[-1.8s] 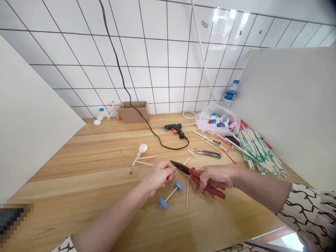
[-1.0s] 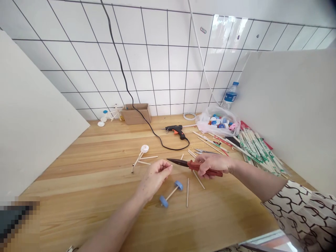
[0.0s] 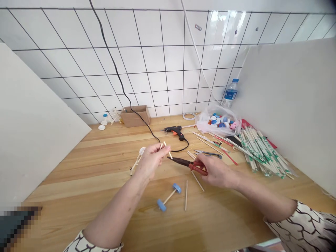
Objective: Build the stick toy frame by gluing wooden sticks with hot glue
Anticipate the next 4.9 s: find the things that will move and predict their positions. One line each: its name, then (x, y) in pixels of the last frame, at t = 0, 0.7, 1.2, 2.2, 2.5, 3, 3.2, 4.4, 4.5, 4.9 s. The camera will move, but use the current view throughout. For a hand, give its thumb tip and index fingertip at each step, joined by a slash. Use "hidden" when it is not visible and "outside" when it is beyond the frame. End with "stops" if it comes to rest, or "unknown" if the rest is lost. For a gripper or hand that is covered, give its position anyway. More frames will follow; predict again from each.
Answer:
gray metal thread snips: (209, 153) (209, 153) (205, 153) (201, 153) (202, 147) (177, 166) (175, 167) (174, 171) (174, 169) (196, 146)
short wooden stick: (161, 146) (171, 167) (170, 170) (161, 167) (160, 167) (159, 166) (159, 167) (165, 174) (164, 172) (163, 168)
short wooden stick: (168, 150) (174, 163) (180, 159) (201, 146) stops
left hand: (173, 146)/(164, 155) (180, 167)/(175, 174) (174, 172)/(170, 179) (159, 167)/(161, 167) (159, 168)/(160, 168) (157, 167)/(158, 167) (158, 168)/(159, 168) (164, 173)/(166, 173) (164, 172)/(166, 172) (161, 170)/(162, 170)
right hand: (199, 174)/(196, 169) (181, 166)/(179, 162) (187, 156)/(189, 162) (206, 155)/(208, 157) (206, 151)/(207, 154) (182, 168)/(179, 169) (179, 170)/(178, 172) (176, 173)/(179, 181) (177, 171)/(179, 179) (195, 149)/(199, 154)

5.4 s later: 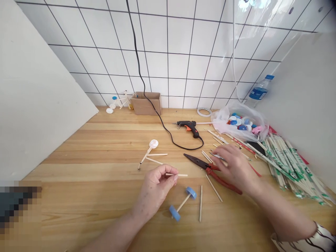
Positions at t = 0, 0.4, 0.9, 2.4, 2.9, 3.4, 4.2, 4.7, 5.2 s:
short wooden stick: (178, 175) (171, 174) (176, 159) (169, 160) (169, 161) (168, 161) stops
left hand: (179, 176)/(178, 175) (177, 176)/(177, 175) (160, 172)/(166, 171) (150, 169)/(155, 165) (144, 150)/(144, 149) (147, 152)/(147, 151) stops
right hand: (213, 158)/(212, 157) (179, 176)/(177, 180) (180, 164)/(177, 160) (174, 162)/(168, 163) (173, 164)/(171, 164) (172, 164)/(170, 164) stops

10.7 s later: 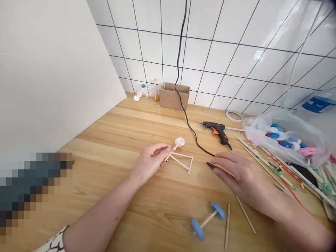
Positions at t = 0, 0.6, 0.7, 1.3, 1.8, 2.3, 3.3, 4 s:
red-handled long-nose pliers: (215, 168) (240, 186) (241, 185) (240, 180) (231, 177) (230, 177) (226, 175) (226, 175)
right hand: (216, 167)/(209, 167) (252, 196)/(244, 184) (255, 201)/(244, 184) (264, 196)/(245, 181) (250, 189)/(235, 175) (250, 189)/(233, 173) (243, 185)/(229, 172) (245, 187)/(229, 172)

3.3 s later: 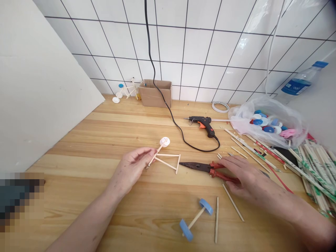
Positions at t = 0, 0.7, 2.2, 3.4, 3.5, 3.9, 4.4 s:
black hot glue gun: (203, 122) (203, 122) (203, 122) (220, 117) (217, 120) (206, 134) (201, 145)
left hand: (156, 152)/(157, 151) (157, 151)/(158, 151) (151, 148)/(153, 151) (154, 149)/(154, 149) (153, 149)/(154, 150) (151, 156)/(153, 154) (148, 173)/(152, 160)
right hand: (230, 176)/(215, 165) (231, 178)/(215, 165) (205, 127)/(208, 129) (218, 130)/(218, 121) (215, 132)/(214, 129) (206, 146)/(203, 142) (204, 156)/(198, 151)

